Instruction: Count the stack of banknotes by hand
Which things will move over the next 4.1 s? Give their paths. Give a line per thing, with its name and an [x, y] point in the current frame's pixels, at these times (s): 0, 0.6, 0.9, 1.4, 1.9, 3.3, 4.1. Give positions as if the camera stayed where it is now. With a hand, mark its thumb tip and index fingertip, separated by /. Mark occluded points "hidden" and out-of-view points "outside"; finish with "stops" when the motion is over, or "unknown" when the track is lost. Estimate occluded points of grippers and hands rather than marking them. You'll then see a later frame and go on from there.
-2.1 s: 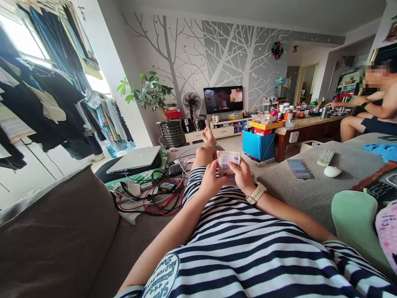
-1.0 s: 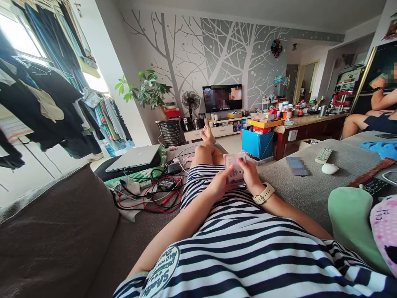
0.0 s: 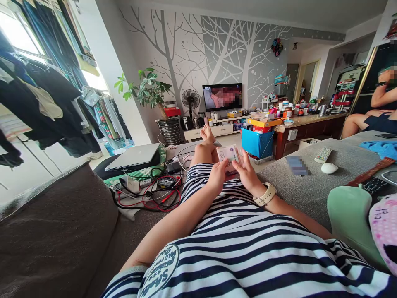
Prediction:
stack of banknotes: [228, 161] [230, 167] [229, 167] [227, 166] [227, 168] [229, 178] [229, 180]
left hand: [228, 157]/[232, 160] [231, 169]/[232, 167] unknown
right hand: [232, 160]/[237, 148] [237, 162]/[242, 166] [235, 164]/[242, 168] [237, 165]/[239, 169] [238, 166]/[237, 170] [239, 166]/[239, 174] [240, 167]/[238, 176]

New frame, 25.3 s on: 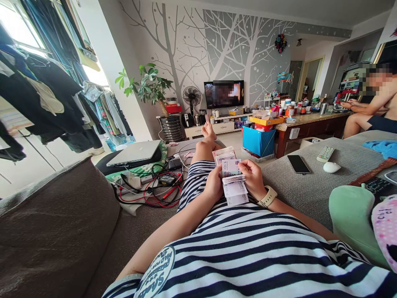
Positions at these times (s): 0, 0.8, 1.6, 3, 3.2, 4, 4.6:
right hand: [238, 163]/[238, 169] [238, 163]/[241, 169] [238, 164]/[238, 171] [235, 167]/[236, 173] [235, 167]/[237, 173] [236, 167]/[236, 175] [233, 169]/[236, 177]

